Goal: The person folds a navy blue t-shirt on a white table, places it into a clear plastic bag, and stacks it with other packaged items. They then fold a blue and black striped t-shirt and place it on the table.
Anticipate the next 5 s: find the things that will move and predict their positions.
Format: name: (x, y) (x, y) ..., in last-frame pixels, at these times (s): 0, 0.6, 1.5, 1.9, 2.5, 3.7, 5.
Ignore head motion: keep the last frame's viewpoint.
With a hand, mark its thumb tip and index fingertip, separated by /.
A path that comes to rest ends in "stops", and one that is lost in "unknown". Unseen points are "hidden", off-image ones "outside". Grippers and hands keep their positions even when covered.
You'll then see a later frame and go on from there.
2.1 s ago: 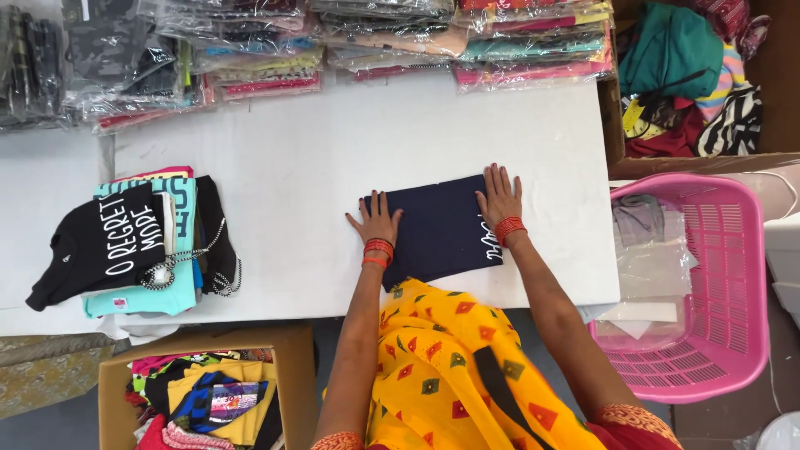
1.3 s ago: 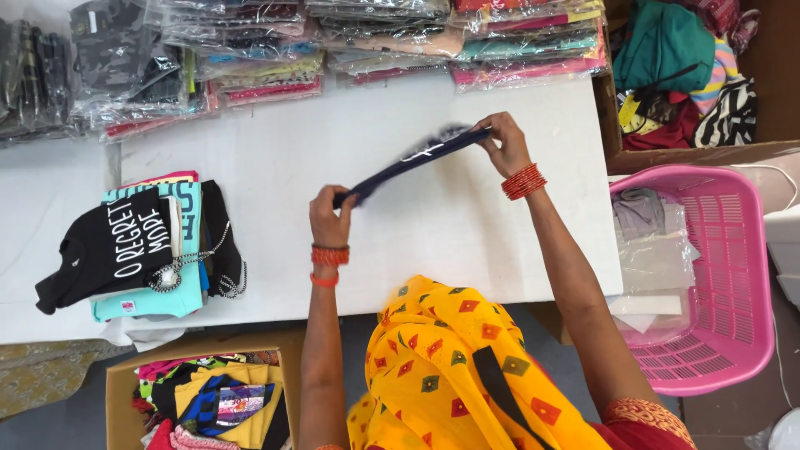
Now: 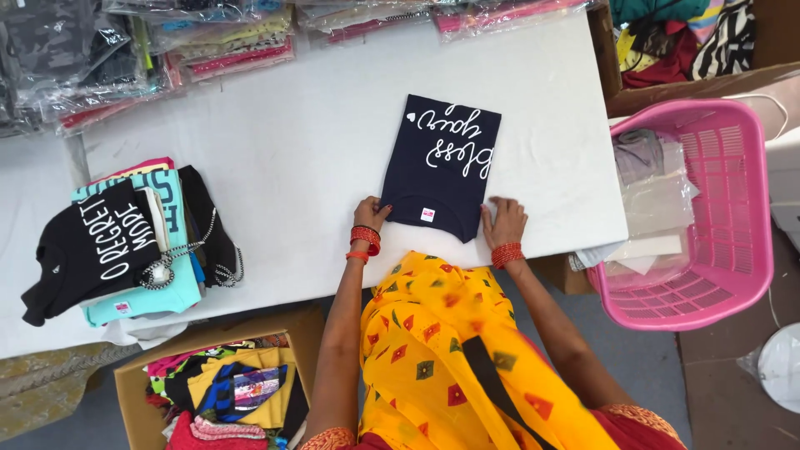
navy t-shirt with white script: (440, 165) (445, 175) (440, 200) stops
clear plastic bag: hidden hidden hidden hidden hidden (356, 211) (325, 201)
left hand: (390, 208)/(380, 209) (404, 206)/(396, 206) (386, 232)/(392, 247) (376, 243)/(383, 258) (377, 240)/(384, 256) (294, 232)/(289, 230) (388, 268)/(385, 249)
right hand: (483, 207)/(493, 198) (467, 221)/(483, 219) (637, 237)/(657, 239) (592, 260)/(630, 256) (610, 253)/(610, 250) (422, 217)/(414, 217) (410, 203)/(406, 197)

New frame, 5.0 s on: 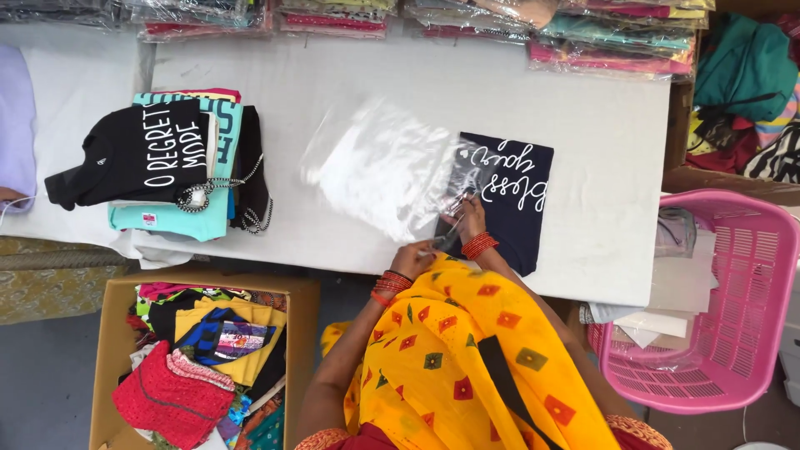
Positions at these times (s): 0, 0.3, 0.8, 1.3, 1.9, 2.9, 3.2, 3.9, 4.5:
clear plastic bag: (385, 172) (379, 179) (381, 174) (362, 108) (395, 134) (371, 147) (366, 141) (372, 142) (377, 169)
left hand: (432, 255)/(432, 236) (438, 223)/(432, 215) (440, 216)/(424, 186) (403, 191)/(377, 171) (431, 217)/(426, 197) (408, 198)/(418, 163) (408, 197)/(421, 187) (418, 204)/(419, 181) (441, 211)/(444, 212)
right hand: (464, 199)/(460, 193) (457, 195)/(449, 192) (450, 188)/(450, 182) (429, 159)/(425, 161) (440, 200)/(426, 193) (435, 194)/(435, 195) (469, 203)/(454, 195) (513, 228)/(537, 228) (504, 225)/(517, 208)

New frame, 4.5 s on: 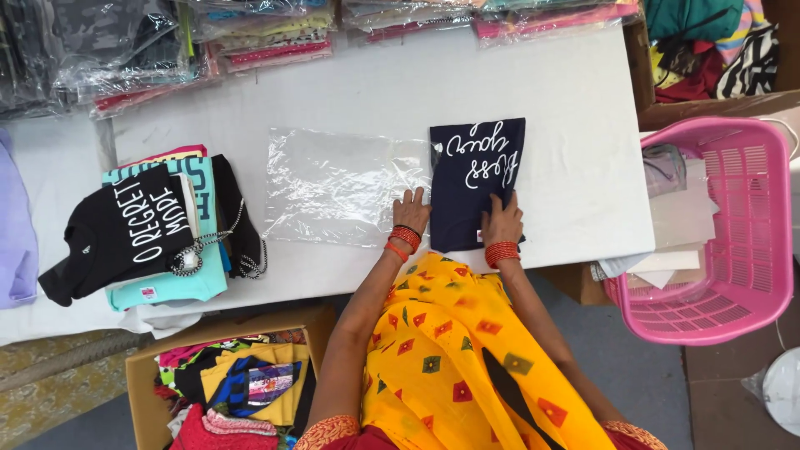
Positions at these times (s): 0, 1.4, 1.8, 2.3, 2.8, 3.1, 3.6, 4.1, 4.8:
navy t-shirt with white script: (476, 183) (467, 185) (470, 181) (474, 163) (435, 181) (417, 210) (431, 215) (440, 220) (420, 181)
clear plastic bag: (350, 188) (355, 251) (358, 243) (333, 216) (321, 211) (319, 197) (340, 166) (363, 156) (400, 172)
left hand: (422, 213)/(426, 213) (425, 251)/(445, 231) (435, 235)/(458, 222) (386, 241)/(394, 223) (378, 218)/(380, 193) (365, 214)/(370, 188) (378, 208)/(396, 178) (405, 218)/(427, 182) (456, 244)/(481, 219)
right hand: (485, 212)/(494, 193) (442, 255)/(476, 209) (458, 239)/(480, 206) (488, 221)/(490, 196) (489, 238)/(475, 210) (479, 252)/(460, 230) (491, 255)/(475, 234) (493, 262)/(476, 241) (468, 235)/(461, 222)

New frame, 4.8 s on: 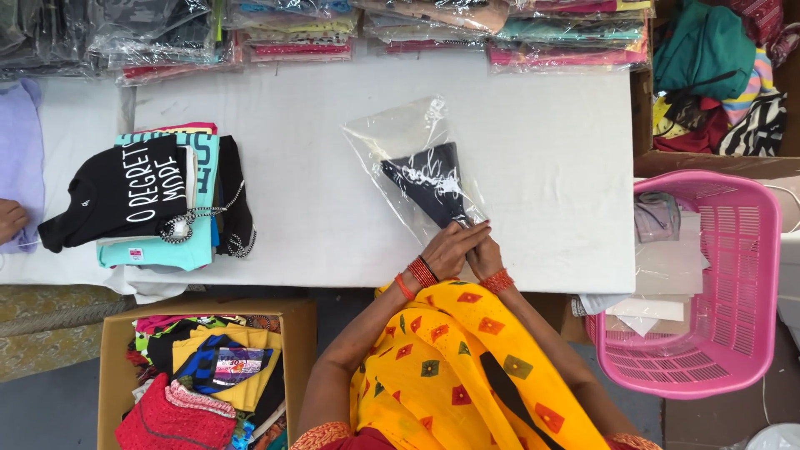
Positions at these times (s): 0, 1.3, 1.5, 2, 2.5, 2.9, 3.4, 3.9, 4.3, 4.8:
navy t-shirt with white script: (431, 188) (423, 178) (414, 180) (422, 184) (423, 179) (450, 163) (449, 167) (450, 160) (445, 158) (445, 179)
clear plastic bag: (415, 172) (427, 183) (424, 186) (433, 194) (432, 189) (450, 180) (449, 182) (450, 163) (445, 160) (445, 180)
left hand: (459, 249)/(487, 227) (466, 256)/(490, 238) (473, 261)/(492, 247) (414, 241)/(397, 233) (405, 227)/(398, 218) (394, 198)/(381, 182) (404, 232)/(389, 200) (402, 222)/(405, 200) (386, 204)/(391, 195) (388, 218)/(385, 204)
right hand: (471, 246)/(466, 232) (477, 199)/(464, 168) (459, 201)/(449, 160) (517, 229)/(518, 211) (491, 195)/(503, 190) (495, 225)/(506, 219) (498, 232)/(510, 208) (504, 222)/(506, 199) (509, 209)/(509, 208) (503, 228)/(492, 217)

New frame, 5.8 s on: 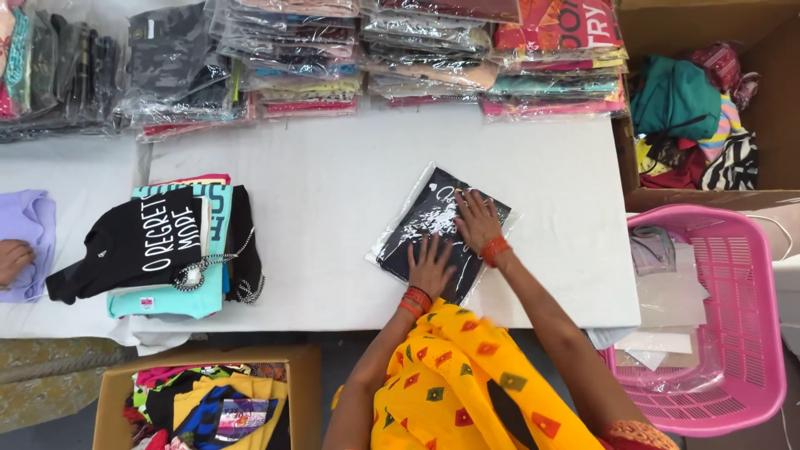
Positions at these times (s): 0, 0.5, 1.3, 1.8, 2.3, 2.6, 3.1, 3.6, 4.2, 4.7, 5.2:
navy t-shirt with white script: (441, 234) (442, 236) (445, 241) (451, 256) (493, 255) (590, 150) (567, 43) (583, 46) (587, 39) (559, 49) (550, 44)
clear plastic bag: (441, 235) (440, 236) (443, 241) (450, 255) (492, 255) (591, 149) (568, 41) (584, 44) (587, 39) (559, 49) (550, 43)
bagged maroon garment: (450, 8) (450, 8) (450, 8) (450, 8) (450, 8) (450, 8) (450, 8) (450, 8) outside outside outside
left hand: (454, 267)/(451, 241) (419, 262)/(400, 236) (421, 292)/(400, 275) (419, 275)/(398, 249) (443, 255)/(453, 227) (527, 151)/(537, 122) (523, 48)/(525, 5) (547, 55)/(556, 16) outside (544, 24)/(537, 8) (507, 35)/(495, 5)
right hand: (455, 218)/(458, 192) (465, 211)/(475, 185) (497, 221)/(510, 205) (498, 276)/(511, 261) (533, 285)/(548, 253) (639, 198)/(673, 159) (615, 73)/(637, 34) (552, 63)/(558, 27) (523, 40)/outside (499, 61)/(493, 32) (487, 65)/(484, 38)

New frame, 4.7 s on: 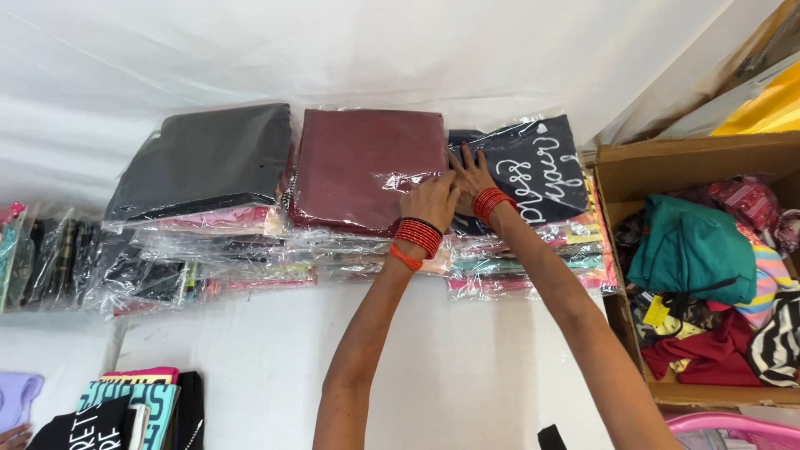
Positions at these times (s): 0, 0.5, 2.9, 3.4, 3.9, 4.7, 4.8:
navy t-shirt with white script: (516, 176) (498, 179) (490, 167) stops
clear plastic bag: (516, 176) (498, 177) (490, 167) stops
left hand: (455, 192)/(449, 175) (426, 198)/(412, 171) unknown
right hand: (451, 195)/(442, 169) (430, 209)/(428, 180) outside/(489, 443) outside outside (425, 440)/(432, 407) (417, 439)/(421, 408)

